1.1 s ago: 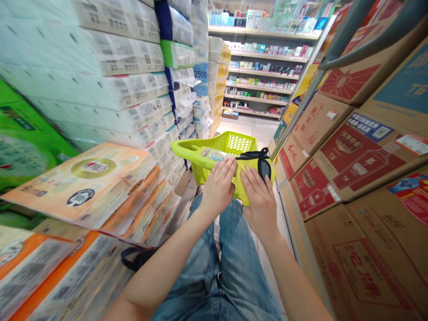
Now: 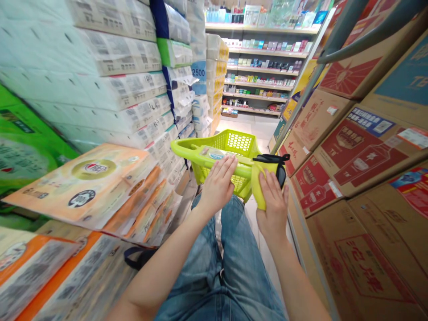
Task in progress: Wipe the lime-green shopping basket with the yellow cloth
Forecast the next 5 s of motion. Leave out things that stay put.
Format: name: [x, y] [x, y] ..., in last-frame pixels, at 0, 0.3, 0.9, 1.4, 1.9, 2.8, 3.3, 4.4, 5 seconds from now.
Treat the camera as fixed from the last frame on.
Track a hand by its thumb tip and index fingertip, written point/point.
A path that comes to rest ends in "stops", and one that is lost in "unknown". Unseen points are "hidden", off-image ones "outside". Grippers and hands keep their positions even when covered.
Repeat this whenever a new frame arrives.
yellow cloth with black trim: [267, 177] [277, 174] [261, 175] [269, 176] [274, 177] [261, 173] [265, 172] [253, 170] [273, 173]
right hand: [264, 199]/[259, 170] [274, 187]/[279, 163] [258, 199]/[252, 173] [259, 193]/[260, 168] [267, 196]/[268, 173] [260, 196]/[251, 172] [253, 190]/[252, 168] [247, 190]/[236, 167] [271, 192]/[271, 165]

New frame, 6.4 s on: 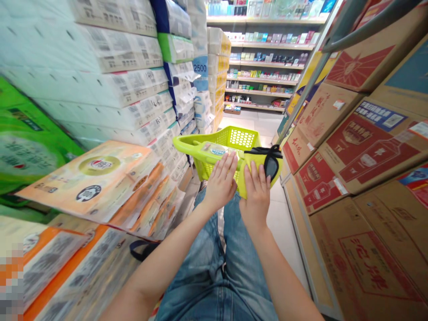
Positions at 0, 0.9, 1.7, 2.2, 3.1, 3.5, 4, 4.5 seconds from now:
yellow cloth with black trim: [261, 169] [279, 173] [274, 175] [276, 172] [280, 166] [257, 171] [274, 174] [271, 174]
right hand: [249, 190]/[245, 165] [273, 187]/[285, 166] [267, 199]/[268, 172] [268, 192]/[272, 169] [278, 177]/[279, 158] [248, 193]/[241, 170] [269, 197]/[264, 171] [265, 199]/[263, 170]

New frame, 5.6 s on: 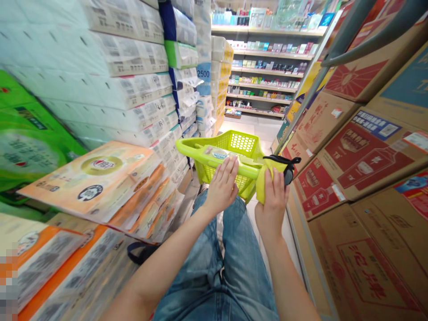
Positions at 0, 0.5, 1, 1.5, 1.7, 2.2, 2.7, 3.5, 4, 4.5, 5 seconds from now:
yellow cloth with black trim: [273, 177] [259, 175] [277, 174] [257, 170] [265, 179] [277, 176] [258, 173] [259, 173] [280, 176] [267, 177] [270, 180]
right hand: [265, 198]/[265, 169] [258, 200]/[248, 173] [276, 194]/[278, 166] [249, 193]/[239, 168] [263, 205]/[254, 178] [273, 195]/[276, 169] [251, 198]/[243, 174] [252, 194]/[245, 170] [279, 196]/[276, 170] [261, 199]/[254, 172] [267, 206]/[259, 179]

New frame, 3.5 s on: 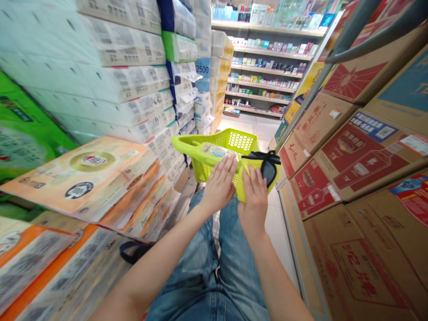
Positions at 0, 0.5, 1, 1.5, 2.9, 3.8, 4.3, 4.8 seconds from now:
yellow cloth with black trim: [257, 173] [277, 176] [265, 177] [268, 180] [277, 171] [279, 175] [262, 173] [273, 177]
right hand: [249, 194]/[243, 169] [276, 196]/[274, 170] [258, 199]/[252, 172] [264, 206]/[257, 179] [279, 180]/[274, 162] [278, 189]/[279, 166] [254, 193]/[250, 167] [268, 198]/[265, 173]

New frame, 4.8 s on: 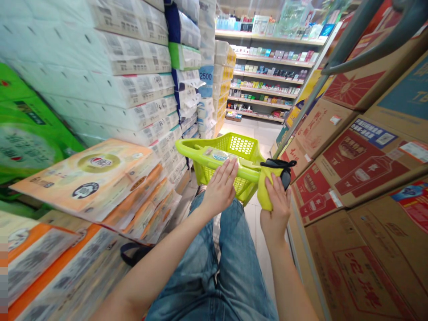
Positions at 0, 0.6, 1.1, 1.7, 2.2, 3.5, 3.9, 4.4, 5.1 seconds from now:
yellow cloth with black trim: [273, 181] [264, 177] [273, 184] [268, 180] [270, 180] [275, 178] [254, 175] [274, 179] [276, 181]
right hand: [268, 202]/[264, 177] [255, 197]/[252, 170] [268, 205]/[266, 179] [260, 201]/[257, 174] [266, 205]/[261, 176] [268, 200]/[273, 171] [244, 198]/[237, 172] [266, 201]/[270, 172] [273, 206]/[273, 176]

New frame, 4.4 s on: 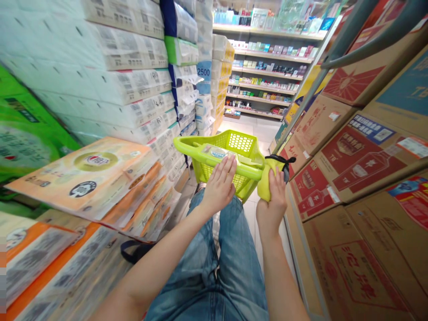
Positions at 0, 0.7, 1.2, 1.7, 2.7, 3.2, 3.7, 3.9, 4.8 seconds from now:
yellow cloth with black trim: [274, 176] [275, 178] [253, 170] [255, 171] [270, 178] [269, 178] [253, 174] [263, 178] [275, 177]
right hand: [265, 198]/[269, 168] [272, 202]/[272, 173] [240, 188]/[235, 165] [246, 190]/[234, 164] [262, 193]/[265, 165] [262, 197]/[261, 169] [241, 191]/[237, 166] [255, 199]/[249, 172] [267, 193]/[271, 166]

